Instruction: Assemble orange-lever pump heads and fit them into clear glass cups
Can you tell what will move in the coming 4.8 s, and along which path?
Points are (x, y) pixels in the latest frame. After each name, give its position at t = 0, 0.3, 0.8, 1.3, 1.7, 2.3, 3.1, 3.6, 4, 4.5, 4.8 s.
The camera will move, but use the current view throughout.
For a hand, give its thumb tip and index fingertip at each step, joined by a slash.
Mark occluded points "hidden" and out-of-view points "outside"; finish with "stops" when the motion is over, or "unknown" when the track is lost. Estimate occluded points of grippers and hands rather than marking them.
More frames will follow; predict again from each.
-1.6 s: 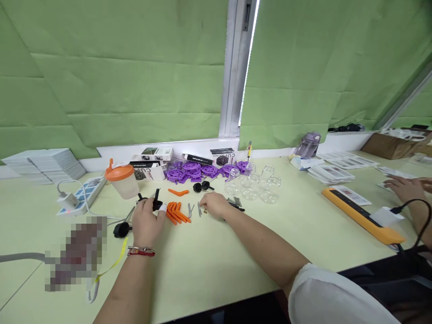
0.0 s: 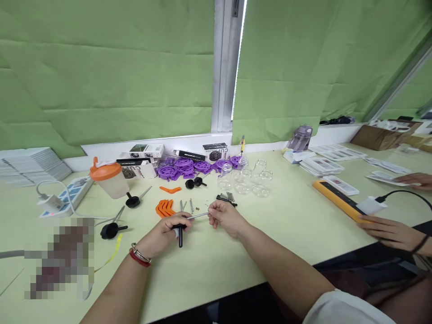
left hand: (183, 233)/(193, 226) (180, 221)/(188, 205) (183, 213)/(183, 219) (188, 217)/(186, 225) stops
right hand: (207, 209)/(210, 211) (208, 208)/(210, 211) (213, 205)/(215, 205) (211, 217)/(212, 215) (211, 216)/(212, 215) (212, 214)/(212, 215) (212, 213)/(212, 215) (210, 212)/(213, 218) (208, 210)/(212, 218) (209, 213)/(212, 215) (209, 215)/(212, 216)

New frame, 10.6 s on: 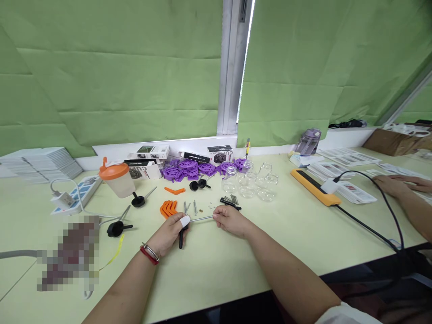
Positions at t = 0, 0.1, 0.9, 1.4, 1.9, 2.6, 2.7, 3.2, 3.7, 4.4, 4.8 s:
black pump head with metal rod: (182, 228) (182, 228) (182, 228) (182, 228) (180, 227) (175, 212) (175, 203) (206, 177) (205, 180) stops
left hand: (191, 217)/(189, 227) (191, 217)/(189, 226) (191, 216)/(188, 227) (193, 219)/(189, 226) (190, 217)/(188, 225) (175, 207)/(179, 204) (176, 207)/(174, 199) (169, 206)/(160, 199) (166, 208)/(158, 200) (153, 206)/(143, 200) (147, 199)/(134, 193)
right hand: (212, 216)/(216, 221) (212, 216)/(216, 222) (211, 217)/(215, 222) (211, 216)/(216, 223) (210, 212)/(215, 221) (187, 221)/(190, 226) (191, 209)/(194, 214) (211, 185)/(211, 186) (212, 189)/(213, 189) (206, 195)/(204, 197) (201, 212)/(201, 214)

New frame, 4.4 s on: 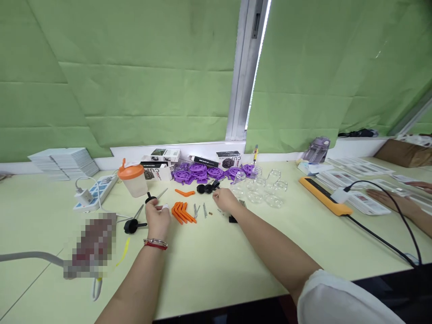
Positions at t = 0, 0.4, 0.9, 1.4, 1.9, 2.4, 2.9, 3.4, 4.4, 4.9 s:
black pump head with metal rod: (151, 200) (151, 198) (153, 195) (193, 207) (204, 230) (196, 233) (196, 234) (196, 234) (197, 232) (197, 228)
left hand: (166, 205)/(157, 199) (160, 199)/(149, 193) (160, 198)/(159, 193) (194, 215)/(202, 211) (199, 233)/(204, 217) (208, 230)/(205, 229) (207, 230)/(204, 231) (207, 229)/(204, 231) (208, 232)/(204, 229) (208, 232)/(203, 227)
right hand: (216, 198)/(214, 200) (211, 214)/(210, 216) (212, 215)/(212, 217) (226, 198)/(227, 202) (225, 215)/(229, 220) (227, 215)/(228, 220) (224, 225)/(227, 222) (225, 223)/(226, 222) (225, 219)/(229, 225) (227, 216)/(230, 223)

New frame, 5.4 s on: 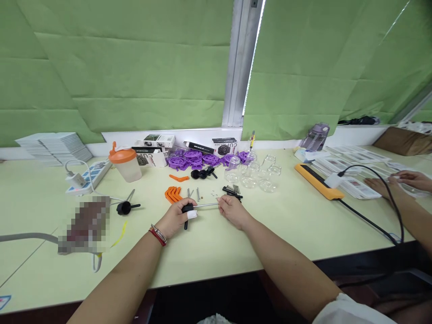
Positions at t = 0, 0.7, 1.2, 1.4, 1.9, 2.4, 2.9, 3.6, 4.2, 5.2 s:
right hand: (217, 198)/(221, 209) (215, 201)/(218, 206) (215, 203)/(216, 202) (216, 202)/(216, 202) (216, 200)/(219, 207) stops

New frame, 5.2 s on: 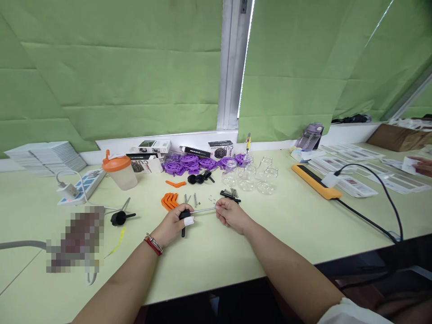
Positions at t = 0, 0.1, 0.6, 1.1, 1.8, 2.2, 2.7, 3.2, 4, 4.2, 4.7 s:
black pump head with metal rod: (184, 215) (184, 215) (185, 215) (184, 215) (184, 216) (184, 216) (185, 216) (178, 197) (184, 178) stops
orange plastic lever: (176, 184) (176, 184) (176, 184) (176, 184) (176, 184) (176, 184) (176, 184) (176, 184) (174, 183) (174, 183) (165, 181)
left hand: (194, 219)/(193, 214) (194, 219)/(193, 213) (194, 218)/(193, 214) (194, 219)/(193, 214) (194, 219)/(193, 214) (194, 219)/(193, 214) (194, 219)/(193, 215) (184, 194)/(183, 190) (182, 178)/(182, 173) (175, 183)/(175, 180) (163, 186)/(162, 186)

